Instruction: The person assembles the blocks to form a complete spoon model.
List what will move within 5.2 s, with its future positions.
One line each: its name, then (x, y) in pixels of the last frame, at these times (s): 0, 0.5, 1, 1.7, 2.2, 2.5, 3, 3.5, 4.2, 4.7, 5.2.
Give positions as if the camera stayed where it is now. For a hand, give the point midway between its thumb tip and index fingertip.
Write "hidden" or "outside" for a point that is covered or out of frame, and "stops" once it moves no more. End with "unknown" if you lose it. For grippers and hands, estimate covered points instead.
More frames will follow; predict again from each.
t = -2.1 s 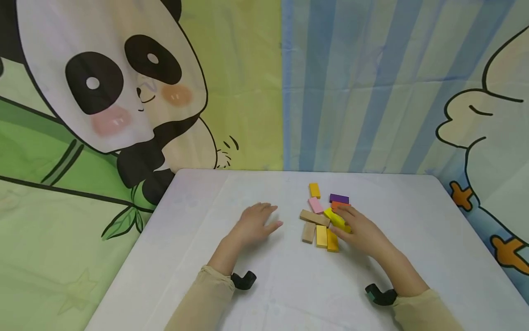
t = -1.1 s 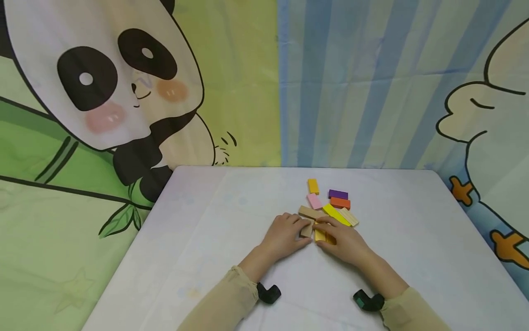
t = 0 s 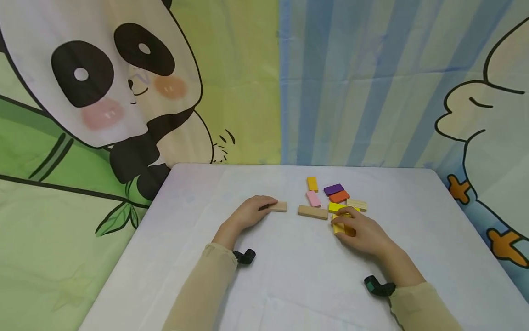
long plain wooden block: (312, 212) (312, 213) (306, 220) (303, 220) (285, 222) (280, 224) (280, 222) stops
left hand: (273, 206) (272, 206) (273, 206) (273, 205) (275, 205) (275, 205) (275, 205) (277, 204) (283, 213) (282, 213) unknown
right hand: (332, 232) (323, 216) (311, 229) (301, 223) (284, 224) (277, 226) (277, 226) (279, 222) (335, 226) (332, 226) (329, 228)

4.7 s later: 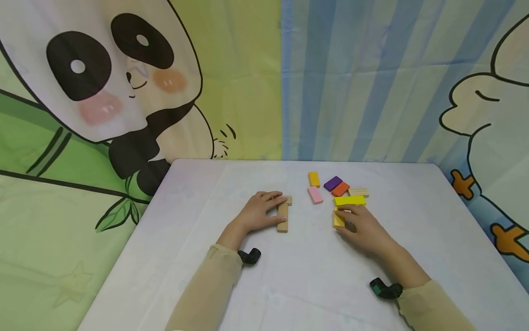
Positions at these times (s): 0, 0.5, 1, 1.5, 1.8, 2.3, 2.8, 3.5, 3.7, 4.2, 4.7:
pale yellow block: (338, 218) (336, 221) (310, 223) (285, 232) (282, 239) stops
right hand: (334, 222) (331, 224) (305, 224) (279, 234) (276, 241) (276, 245) (302, 218) (358, 219) (357, 220) (357, 219) (343, 218)

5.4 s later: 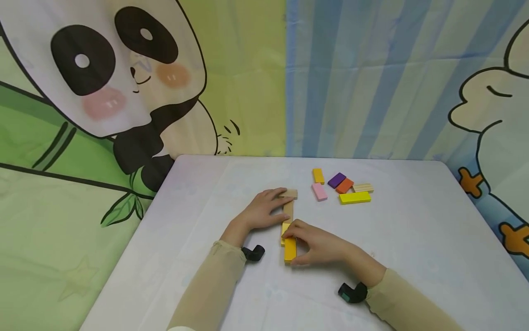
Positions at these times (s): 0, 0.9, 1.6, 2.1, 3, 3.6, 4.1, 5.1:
long bright yellow block: (355, 198) (355, 198) (355, 198) (355, 199) (345, 195) (291, 177) (296, 181) (289, 186)
right hand: (285, 252) (281, 264) (357, 197) (358, 201) (346, 196) (294, 179) (298, 181) (293, 187)

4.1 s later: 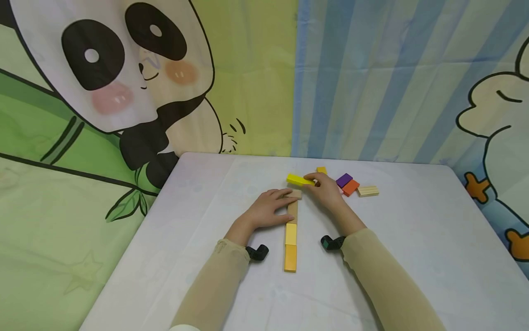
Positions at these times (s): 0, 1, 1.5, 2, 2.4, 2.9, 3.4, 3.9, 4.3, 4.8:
pink block: (331, 192) (331, 192) (331, 191) (332, 191) (331, 195) (329, 197) (310, 179) (285, 174) stops
right hand: (303, 182) (298, 187) (318, 186) (328, 196) (326, 196) (326, 196) (307, 179) (283, 174) (281, 175) (285, 173)

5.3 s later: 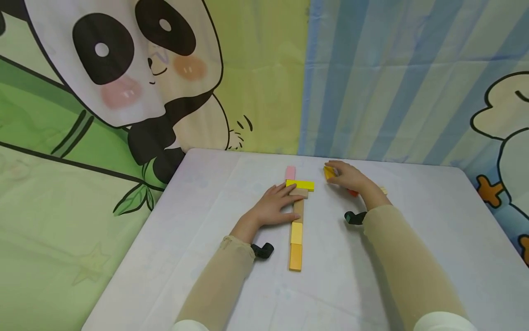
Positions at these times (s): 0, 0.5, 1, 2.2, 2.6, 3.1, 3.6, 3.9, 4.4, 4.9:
small golden yellow block: (329, 173) (329, 174) (318, 172) (313, 175) stops
striped light wooden block: (384, 190) (384, 190) (384, 190) hidden (373, 192) (376, 193) (341, 173) (311, 172) (302, 177) (300, 176)
right hand: (324, 171) (328, 174) (317, 172) (346, 174) (373, 186) (376, 191) (342, 174) (311, 172) (302, 175) (299, 175)

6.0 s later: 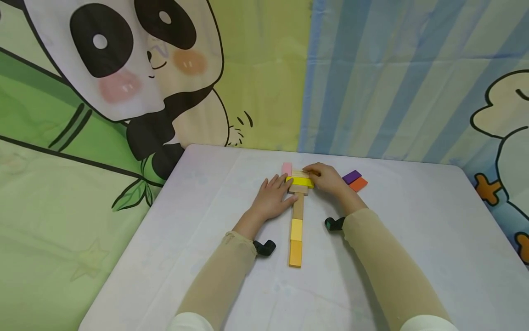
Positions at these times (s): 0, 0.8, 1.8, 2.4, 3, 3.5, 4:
red-orange block: (359, 185) (359, 185) (358, 185) (358, 188) (357, 188) (354, 186) (329, 167)
right hand: (305, 172) (311, 175) (365, 185) (362, 188) (360, 190) (357, 185) (330, 168)

